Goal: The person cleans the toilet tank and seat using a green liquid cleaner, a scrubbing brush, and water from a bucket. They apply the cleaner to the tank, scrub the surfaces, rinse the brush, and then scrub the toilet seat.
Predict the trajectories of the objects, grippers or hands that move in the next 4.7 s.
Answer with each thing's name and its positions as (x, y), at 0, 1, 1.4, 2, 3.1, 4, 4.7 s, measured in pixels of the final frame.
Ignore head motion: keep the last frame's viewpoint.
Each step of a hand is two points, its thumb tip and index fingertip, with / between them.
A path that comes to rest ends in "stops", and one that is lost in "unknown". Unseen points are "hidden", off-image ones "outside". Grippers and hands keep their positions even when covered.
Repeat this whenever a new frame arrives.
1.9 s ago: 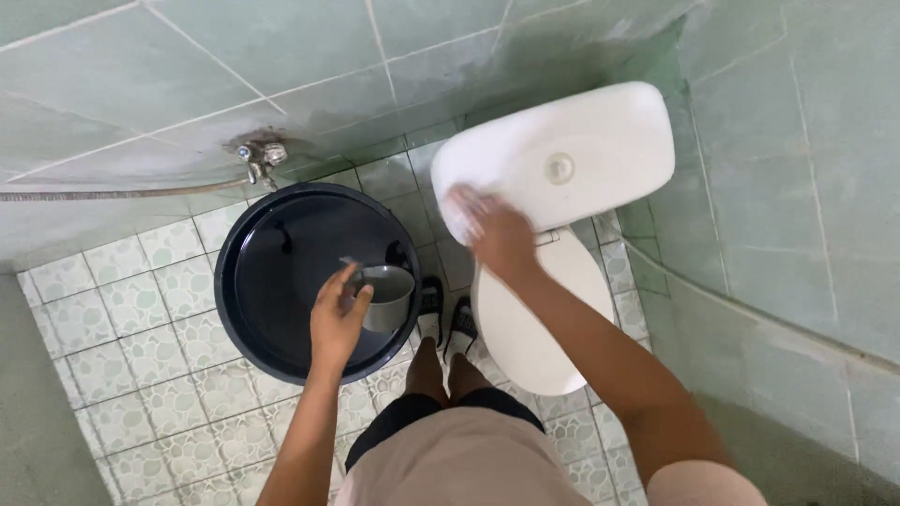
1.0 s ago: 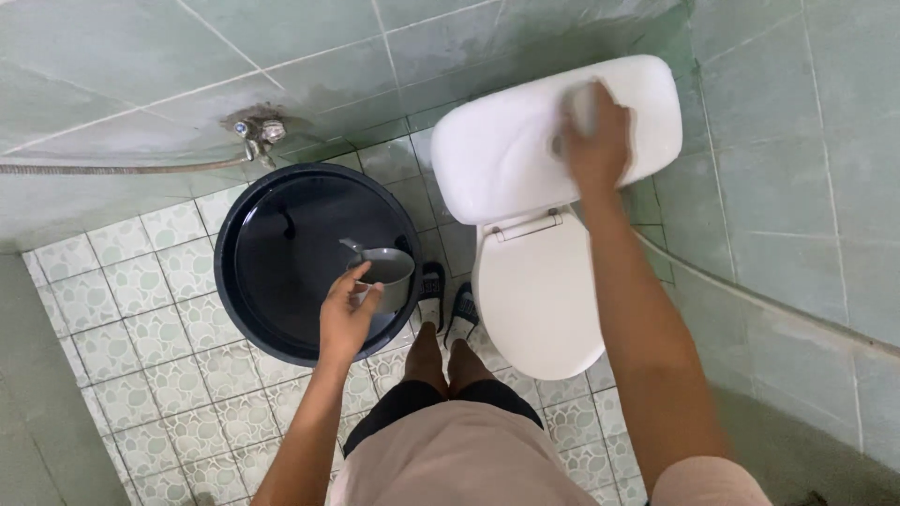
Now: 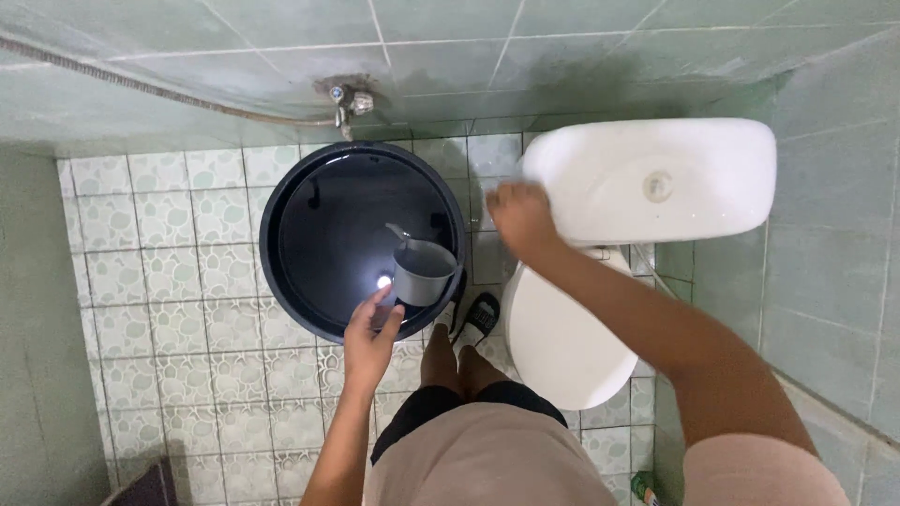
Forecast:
scrubbing brush with gray pad: (517, 201) (654, 253) (698, 246) (767, 226) (773, 233) (782, 209) (662, 103)
left hand: (404, 310)/(392, 287) (617, 180)/(634, 160) (626, 194)/(639, 164) (616, 195)/(634, 154) (602, 196)/(617, 153) (600, 194)/(617, 149) (604, 187)/(616, 151)
right hand: (498, 197)/(498, 199) (632, 242)/(649, 260) (690, 249)/(707, 268) (746, 216)/(782, 230) (782, 221)/(790, 224) (771, 196)/(801, 204) (626, 104)/(642, 110)

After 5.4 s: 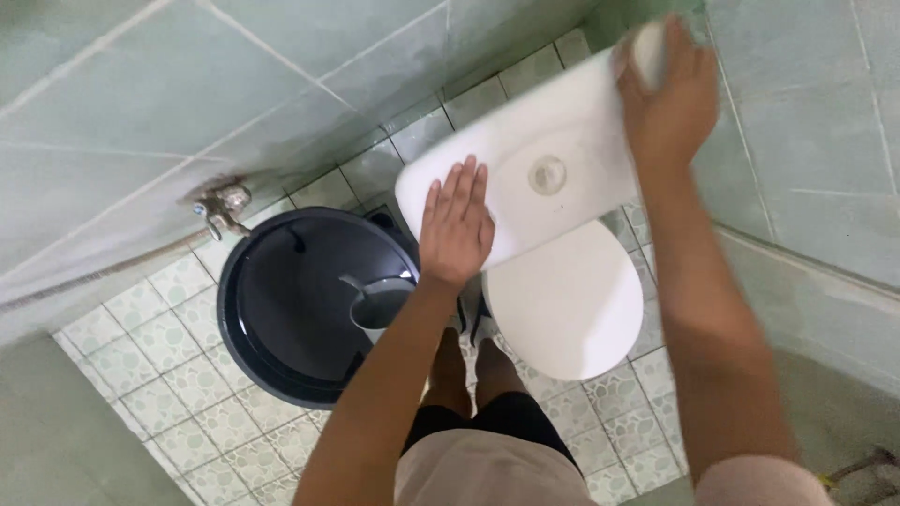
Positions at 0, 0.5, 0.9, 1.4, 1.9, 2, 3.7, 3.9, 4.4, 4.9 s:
scrubbing brush with gray pad: (647, 56) (550, 187) (434, 290) (420, 243) (446, 257) (443, 251) (415, 255) (406, 242) (400, 224) (403, 206)
left hand: (485, 207)/(485, 165) (425, 289)/(411, 263) (386, 388)/(366, 367) (323, 429)/(308, 408) (270, 427)/(267, 406) (276, 424)/(272, 403) (404, 265)/(402, 240) (403, 242)/(406, 242) (390, 214)/(404, 225) (387, 185)/(394, 197)
right hand: (607, 83)/(651, 28) (530, 201)/(554, 167) (439, 305)/(413, 303) (406, 240)/(410, 241) (440, 268)/(427, 247) (435, 258)/(425, 240) (454, 314)/(455, 302) unknown

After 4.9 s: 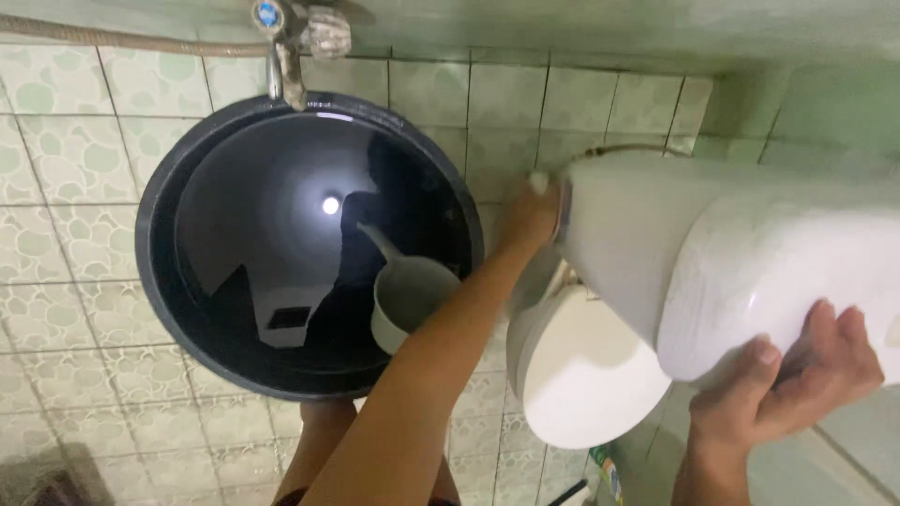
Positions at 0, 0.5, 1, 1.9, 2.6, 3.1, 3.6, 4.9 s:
scrubbing brush with gray pad: (553, 204) (544, 195) (588, 158) (551, 276) (579, 482) (654, 437) (616, 338) (681, 326)
left hand: (563, 169)/(532, 180) (552, 167)/(543, 186) (589, 139)/(567, 160) (546, 268)/(535, 269) (575, 462)/(553, 449) (826, 418)/(886, 398) (860, 403)/(895, 357) (861, 403)/(886, 350)
right hand: (774, 340)/(822, 299) (765, 348)/(806, 313) (773, 346)/(818, 311) (765, 354)/(814, 315) (598, 498)/(584, 493) (703, 472)/(669, 414) (644, 359)/(615, 338) (705, 337)/(685, 326)

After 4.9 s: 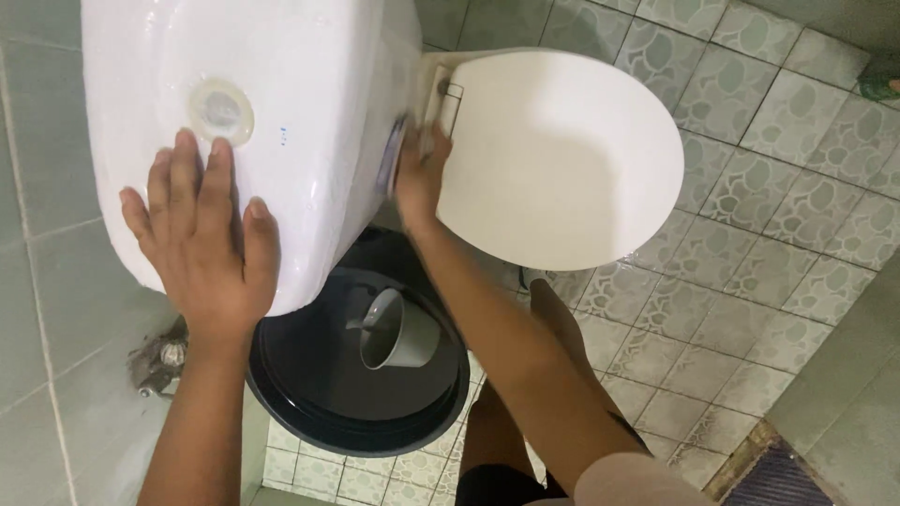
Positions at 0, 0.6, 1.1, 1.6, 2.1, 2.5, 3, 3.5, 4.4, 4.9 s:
scrubbing brush with gray pad: (401, 155) (407, 30) (412, 142) (414, 140) outside (400, 90) (345, 99) (387, 142) outside (431, 50)
right hand: (406, 139)/(430, 125) (421, 16)/outside (419, 119)/(440, 119) (427, 117)/(446, 111) outside (395, 79)/(425, 59) (349, 124)/(372, 84) (375, 159)/(391, 97) outside (441, 32)/(461, 29)

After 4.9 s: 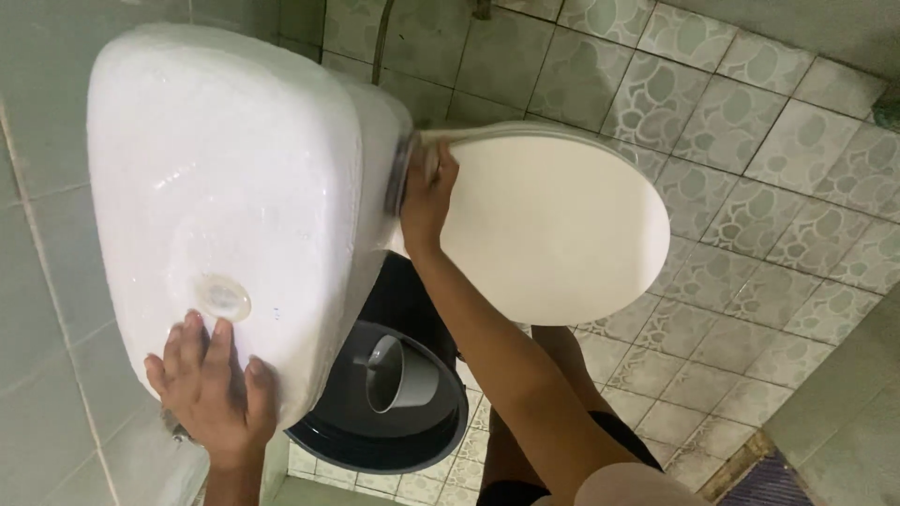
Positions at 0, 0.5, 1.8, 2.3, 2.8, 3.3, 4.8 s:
scrubbing brush with gray pad: (408, 171) (416, 126) (387, 73) (348, 66) (402, 207) (402, 242) outside
left hand: (255, 358)/(223, 322) (254, 354)/(220, 319) (253, 353)/(223, 317) (254, 354)/(222, 315) (252, 365)/(218, 325) (250, 361)/(221, 323) outside
right hand: (415, 162)/(437, 144) (409, 110)/(433, 88) (378, 48)/(389, 27) (343, 35)/(362, 13) (400, 198)/(413, 187) (409, 233)/(410, 228) outside

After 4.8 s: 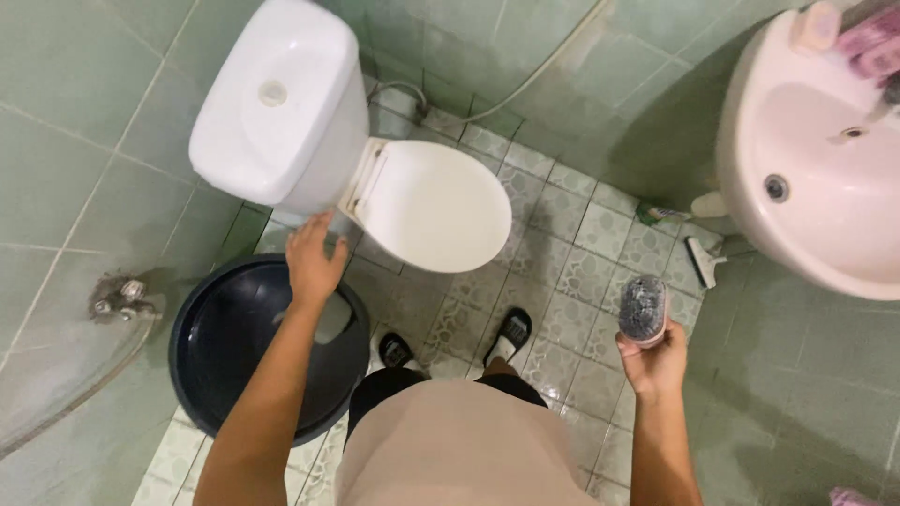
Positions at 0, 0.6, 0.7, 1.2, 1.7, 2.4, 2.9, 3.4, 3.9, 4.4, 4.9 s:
scrubbing brush with gray pad: (644, 311) (743, 257) (716, 234) (610, 112) (550, 72) (377, 10) (335, 55) (328, 42) (331, 12) (347, 76) (356, 89)
left hand: (342, 237)/(332, 210) (437, 246)/(417, 220) (437, 253)/(417, 229) (388, 226)/(362, 209) (375, 95)/(355, 69) (339, 5)/outside (341, 26)/(298, 20) (344, 35)/(302, 27) (346, 40)/(301, 33) (340, 35)/(300, 26) (337, 35)/(300, 28)
right hand: (666, 316)/(655, 314) (764, 257)/(753, 253) (735, 231)/(725, 226) (626, 103)/(629, 107) (561, 62)/(577, 73) outside (331, 45)/(329, 46) (326, 39)/(322, 33) (331, 9)/(324, 5) (338, 66)/(341, 70) (347, 78)/(356, 86)

